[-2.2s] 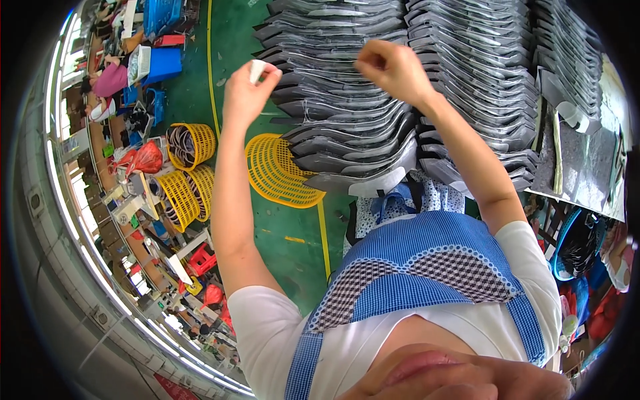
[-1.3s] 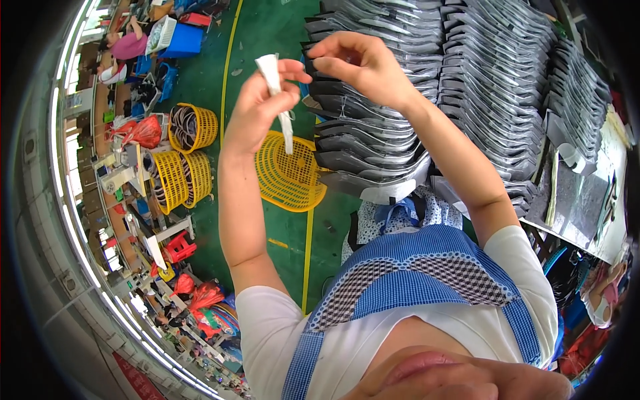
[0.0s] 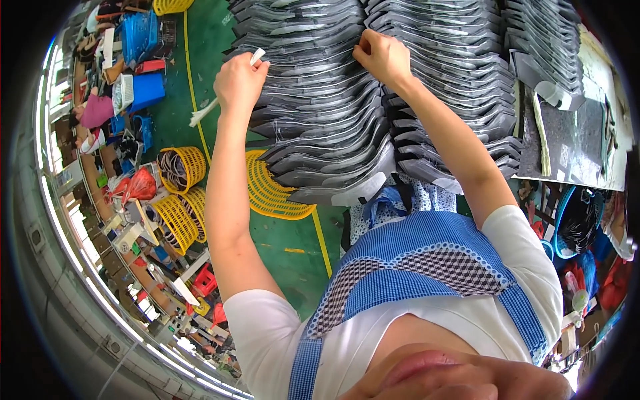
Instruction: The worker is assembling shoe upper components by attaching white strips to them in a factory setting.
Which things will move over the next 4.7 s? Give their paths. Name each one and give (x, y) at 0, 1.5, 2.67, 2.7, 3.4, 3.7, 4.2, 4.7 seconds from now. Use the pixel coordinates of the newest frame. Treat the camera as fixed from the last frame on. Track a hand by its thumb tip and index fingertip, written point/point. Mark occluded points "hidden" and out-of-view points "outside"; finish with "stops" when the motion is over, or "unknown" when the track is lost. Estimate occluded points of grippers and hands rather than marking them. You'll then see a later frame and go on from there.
bundle of white strips: (226, 90) (329, 183) (242, 46) (241, 50) (264, 47) (225, 46) (268, 108) (207, 130)
thin white strip: hidden (323, 135) (309, 39) (305, 45) (315, 51) (304, 51) hidden hidden
left hand: (267, 64)/(257, 69) (321, 156)/(328, 144) (267, 49)/(261, 50) (267, 50)/(263, 54) (277, 57)/(266, 59) (244, 49)/(239, 48) (266, 64)/(296, 63) (169, 119)/(189, 112)
right hand: (360, 48)/(368, 47) (332, 137)/(333, 137) (359, 39)/(358, 43) (358, 42)/(358, 45) (359, 43)/(368, 42) (362, 37)/(371, 35) (280, 55)/(282, 54) (375, 28)/(372, 34)

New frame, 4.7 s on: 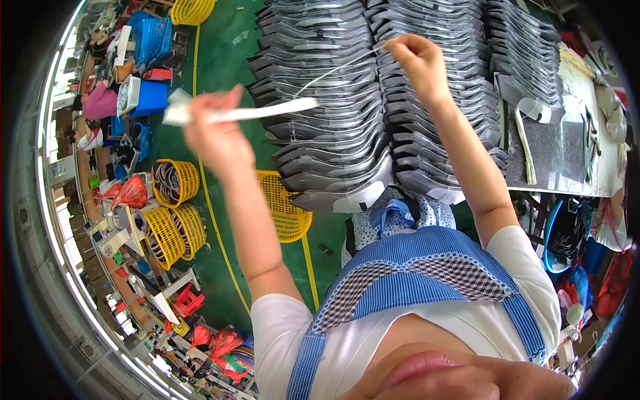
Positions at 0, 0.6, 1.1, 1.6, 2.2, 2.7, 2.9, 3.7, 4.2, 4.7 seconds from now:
bundle of white strips: (235, 114) (315, 111) (302, 131) (232, 199) (293, 132) (268, 64) (270, 60) (256, 65) (278, 46) (278, 61)
thin white strip: (338, 67) (355, 80) (326, 108) (328, 112) (331, 116) (321, 65) (322, 64) (322, 60) (321, 58) hidden
left hand: (202, 96)/(222, 95) (352, 91)/(353, 94) (323, 120)/(320, 120) (207, 170)/(214, 177) (329, 119)/(329, 122) (285, 70)/(276, 73) (286, 66)/(277, 69) (286, 63)/(279, 68) (287, 56)/(276, 57) (290, 30)/(307, 34)
right hand: (384, 49)/(381, 54) (361, 84)/(363, 87) (336, 115)/(343, 113) (403, 74)/(402, 74) (340, 108)/(338, 108) (362, 60)/(364, 58) (359, 61)/(364, 60) (361, 59)/(363, 61) (359, 52)/(365, 51) (308, 21)/(304, 22)

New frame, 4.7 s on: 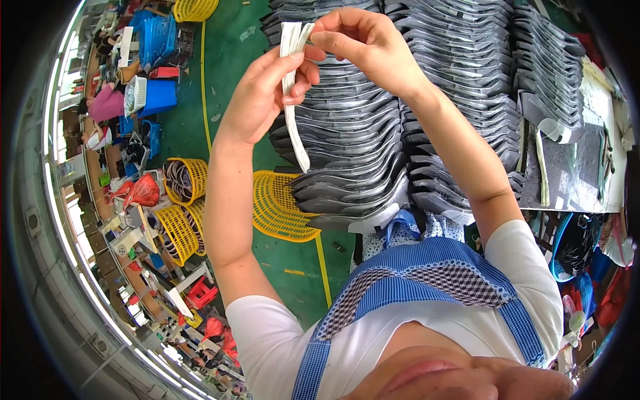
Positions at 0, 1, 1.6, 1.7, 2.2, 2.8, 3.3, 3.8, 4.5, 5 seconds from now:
bundle of white strips: (289, 92) (317, 120) (276, 52) (281, 46) (264, 41) (298, 96) (298, 141) (326, 175) (285, 153) (327, 93)
thin white strip: hidden (359, 103) (335, 56) (336, 55) (329, 54) hidden hidden hidden hidden hidden
thin white strip: hidden hidden hidden hidden hidden hidden hidden hidden (407, 82) (365, 92)
left hand: (301, 54)/(321, 57) (360, 104)/(361, 109) (294, 60)/(284, 61) (299, 54)/(289, 55) (281, 17)/(288, 17) (308, 54)/(329, 78) (301, 98)/(328, 120) (326, 149)/(350, 149) (303, 144)/(297, 110) (362, 101)/(366, 86)
right hand: (321, 40)/(316, 39) (368, 108)/(365, 107) (377, 55)/(382, 52) (377, 54)/(383, 53) (364, 34)/(370, 37) (314, 43)/(312, 50) (316, 78)/(308, 74) (349, 126)/(343, 128) (376, 114)/(377, 113) (370, 91)/(374, 90)

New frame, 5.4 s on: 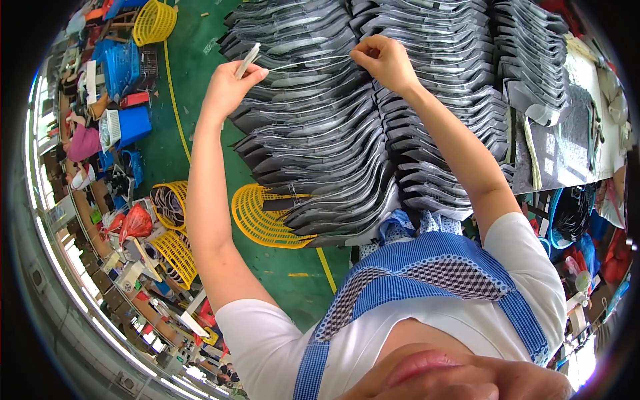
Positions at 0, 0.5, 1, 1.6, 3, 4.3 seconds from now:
bundle of white strips: (244, 64) (241, 50) (223, 71) (222, 118) (248, 51) (278, 139)
left hand: (267, 70)/(259, 74) (258, 53)/(247, 51) (241, 80)/(232, 78) (221, 97)/(243, 91) (269, 61)/(261, 67) (278, 105)/(311, 103)
right hand: (356, 55)/(358, 53) (356, 45)/(364, 45) (300, 64)/(297, 51) (233, 73)/(234, 72) (348, 39)/(353, 37) (285, 91)/(283, 91)

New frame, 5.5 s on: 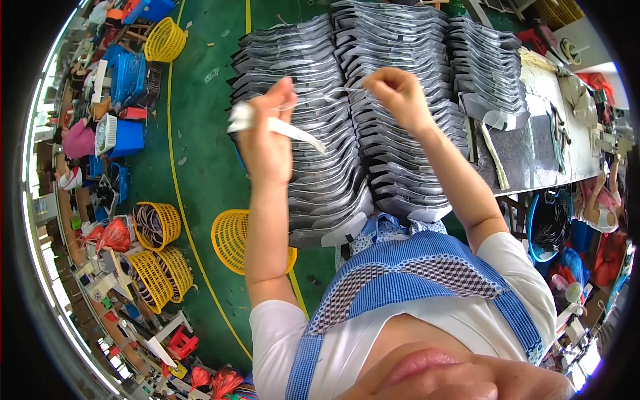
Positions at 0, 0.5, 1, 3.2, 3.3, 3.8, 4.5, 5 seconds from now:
bundle of white strips: (277, 125) (295, 114) (231, 75) (235, 40) (258, 50) (274, 77) (292, 84) (247, 51)
thin white strip: (325, 94) (325, 77) (306, 64) hidden hidden hidden hidden hidden
thin white strip: hidden hidden hidden hidden hidden hidden (325, 74) (295, 48)
left hand: (262, 100)/(277, 100) (325, 88)/(325, 82) (271, 73)/(268, 76) (254, 43)/(248, 42) (263, 26)/(278, 31) (274, 47)/(296, 60) (324, 70)/(325, 77) (264, 55)/(257, 60)
right hand: (374, 84)/(370, 85) (332, 81)/(328, 78) (344, 64)/(343, 67) (327, 41)/(332, 39) (305, 31)/(305, 36) (286, 38)/(284, 41) (331, 71)/(330, 74) (327, 40)/(330, 41)

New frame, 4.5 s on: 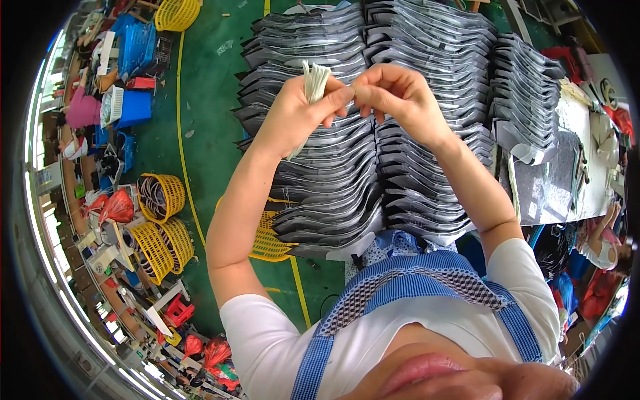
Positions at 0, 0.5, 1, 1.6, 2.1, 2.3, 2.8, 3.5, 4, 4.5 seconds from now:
bundle of white strips: (311, 102) (261, 39) (223, 61) (267, 161) (265, 316) (271, 316) (279, 313) (280, 300) (265, 349) (236, 340)
thin white strip: (353, 94) (318, 40) (310, 29) hidden hidden hidden hidden hidden hidden hidden
thin white strip: hidden hidden hidden hidden hidden hidden hidden hidden (229, 253) (228, 325)
left hand: (353, 91)/(352, 96) (280, 45)/(272, 49) (269, 35)/(259, 36) (282, 207)/(257, 199) (242, 310)/(242, 299) (250, 311)/(253, 302) (259, 310)/(261, 306) (255, 298)/(255, 292) (249, 351)/(251, 349) (218, 331)/(214, 325)
right hand: (361, 91)/(359, 93) (357, 34)/(360, 35) (358, 28)/(364, 25) (261, 154)/(252, 172) (241, 311)/(236, 308) (243, 308)/(243, 308) (252, 307)/(252, 305) (250, 288)/(252, 288) (204, 236)/(214, 236) (211, 313)/(211, 309)

